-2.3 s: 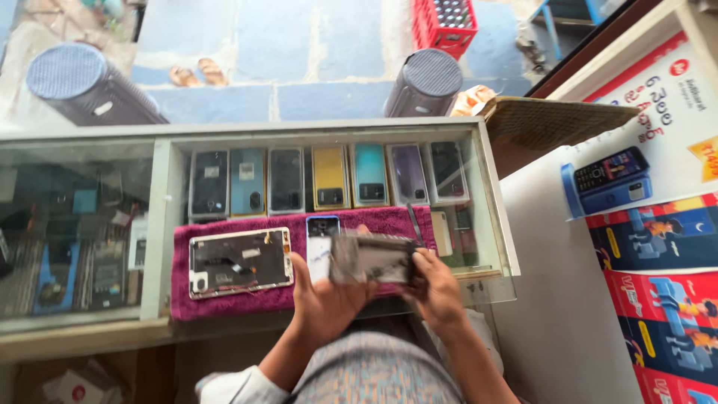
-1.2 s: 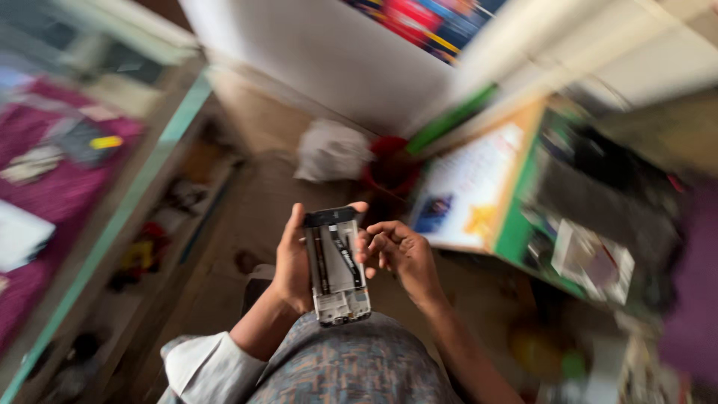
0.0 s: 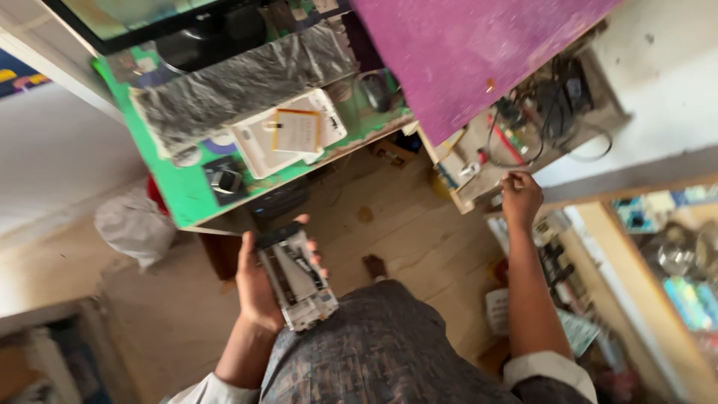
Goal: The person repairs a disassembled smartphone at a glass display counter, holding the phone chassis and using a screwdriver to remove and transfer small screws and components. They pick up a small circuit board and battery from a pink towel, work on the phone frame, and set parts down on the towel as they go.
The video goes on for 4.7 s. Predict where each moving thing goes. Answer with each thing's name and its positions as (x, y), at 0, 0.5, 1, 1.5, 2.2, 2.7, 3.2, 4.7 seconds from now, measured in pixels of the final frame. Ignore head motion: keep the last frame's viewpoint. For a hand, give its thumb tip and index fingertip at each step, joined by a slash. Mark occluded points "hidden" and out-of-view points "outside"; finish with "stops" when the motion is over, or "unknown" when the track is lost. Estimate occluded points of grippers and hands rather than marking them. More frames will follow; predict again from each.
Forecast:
disassembled phone chassis: (296, 276) (355, 300) (296, 343) outside outside outside outside outside
green and yellow screwdriver: hidden (509, 135) (444, 184) outside outside outside outside outside
left hand: (244, 232)/(304, 218) (293, 283)/(334, 245) (216, 352)/(259, 290) outside outside outside outside outside
right hand: (503, 169)/(507, 169) (508, 134)/(514, 129) (444, 192)/(449, 182) outside outside outside outside outside

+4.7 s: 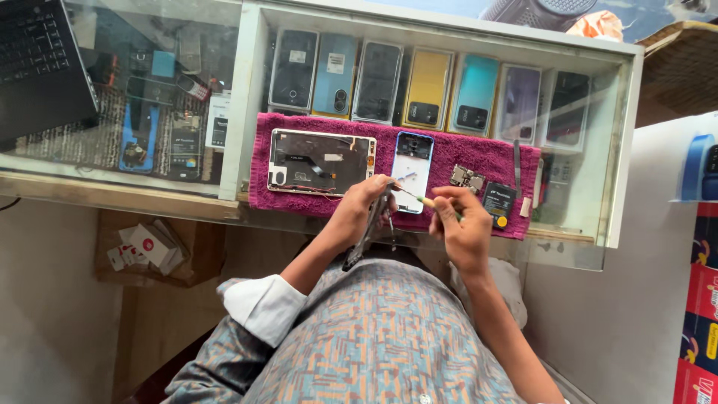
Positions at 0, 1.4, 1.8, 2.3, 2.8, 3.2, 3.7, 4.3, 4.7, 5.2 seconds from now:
disassembled phone chassis: (368, 228) (380, 220) (381, 210) (381, 207) (380, 207) (380, 207) (375, 211) stops
green and yellow screwdriver: (429, 202) (440, 198) (442, 201) (444, 196) (443, 193) (436, 186) (429, 187) (434, 185) (429, 181) (429, 181)
left hand: (381, 179)/(399, 189) (386, 167)/(408, 184) (375, 153)/(407, 175) (371, 151)/(406, 172) (374, 153)/(404, 175) (389, 156)/(404, 175) (387, 158)/(400, 177) stops
right hand: (433, 200)/(433, 192) (438, 201)/(439, 193) (437, 205)/(440, 196) (442, 193)/(444, 185) (435, 188)/(437, 184) (431, 185)/(436, 180) (423, 186)/(428, 186) (430, 184)/(434, 171) (437, 178)/(427, 174) (432, 180)/(429, 168)

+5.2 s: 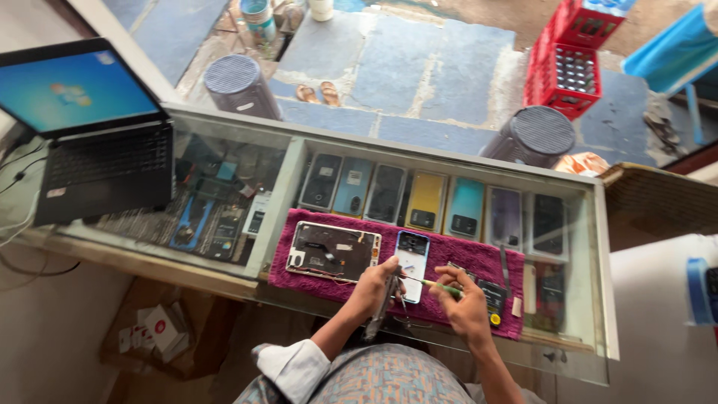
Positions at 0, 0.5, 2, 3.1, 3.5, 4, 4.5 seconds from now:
right hand: (435, 285)/(433, 274) (433, 287)/(431, 277) (434, 297)/(437, 291) (431, 289)/(432, 285) (432, 293)/(435, 290) (427, 295)/(433, 296) (437, 294)/(434, 285)

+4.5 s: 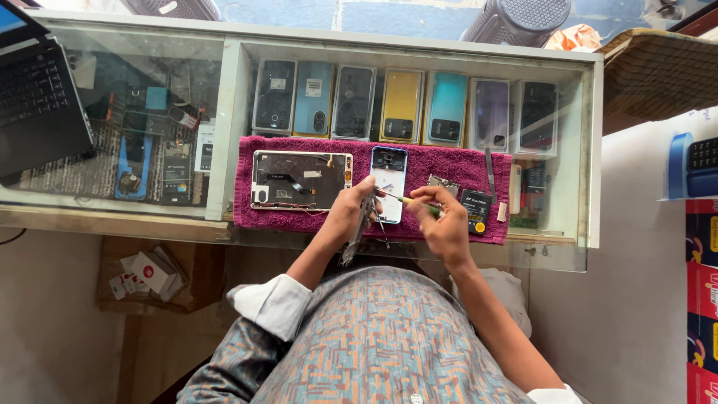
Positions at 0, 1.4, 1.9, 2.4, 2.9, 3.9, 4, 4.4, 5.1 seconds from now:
left hand: (368, 178)/(384, 198) (370, 178)/(386, 200) (370, 179)/(386, 200) (356, 167)/(387, 192) (365, 174)/(387, 196) (374, 172)/(385, 193) stops

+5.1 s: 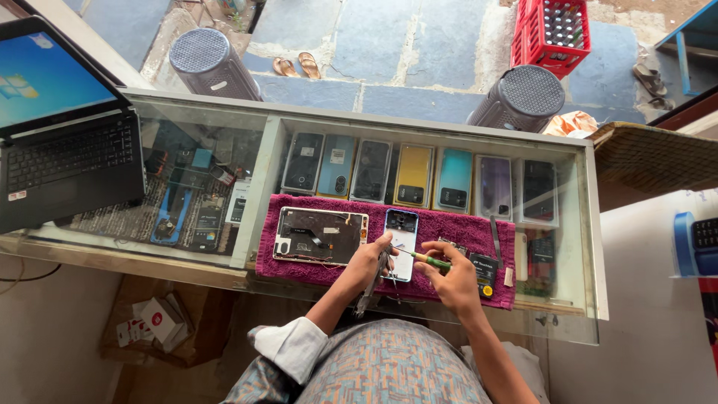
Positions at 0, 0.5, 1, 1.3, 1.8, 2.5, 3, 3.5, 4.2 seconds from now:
green and yellow screwdriver: (424, 258) (426, 261) (424, 267) (427, 268) (437, 279) (420, 268) stops
left hand: (386, 233)/(397, 257) (386, 236)/(397, 259) (387, 241)/(399, 265) (385, 240)/(396, 263) (369, 227)/(398, 249) (377, 232)/(405, 255) (387, 238)/(402, 255) stops
right hand: (421, 262)/(421, 251) (422, 263)/(423, 251) (428, 266)/(425, 261) (426, 273)/(430, 264) (431, 274)/(435, 273) (418, 266)/(419, 265) (421, 265)/(425, 262) (419, 266)/(421, 267) (425, 265)/(424, 258)

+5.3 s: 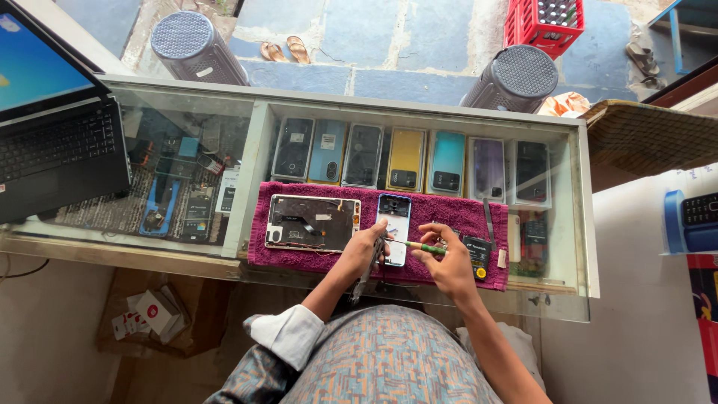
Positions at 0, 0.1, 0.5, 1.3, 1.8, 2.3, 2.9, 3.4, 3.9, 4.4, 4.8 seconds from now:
green and yellow screwdriver: (420, 246) (419, 248) (419, 246) (419, 250) (421, 251) (435, 257) (415, 246) stops
left hand: (382, 220)/(393, 241) (382, 220)/(393, 241) (382, 220)/(393, 241) (384, 220)/(396, 241) (379, 220)/(395, 241) (368, 213)/(396, 235) (378, 218)/(405, 244) stops
right hand: (417, 246)/(417, 235) (419, 246)/(417, 235) (416, 247)/(416, 236) (419, 248)/(417, 243) (419, 256)/(423, 248) (431, 254)/(433, 253) (411, 244)/(414, 242) (414, 245)/(418, 242) (412, 248)/(416, 237) stops

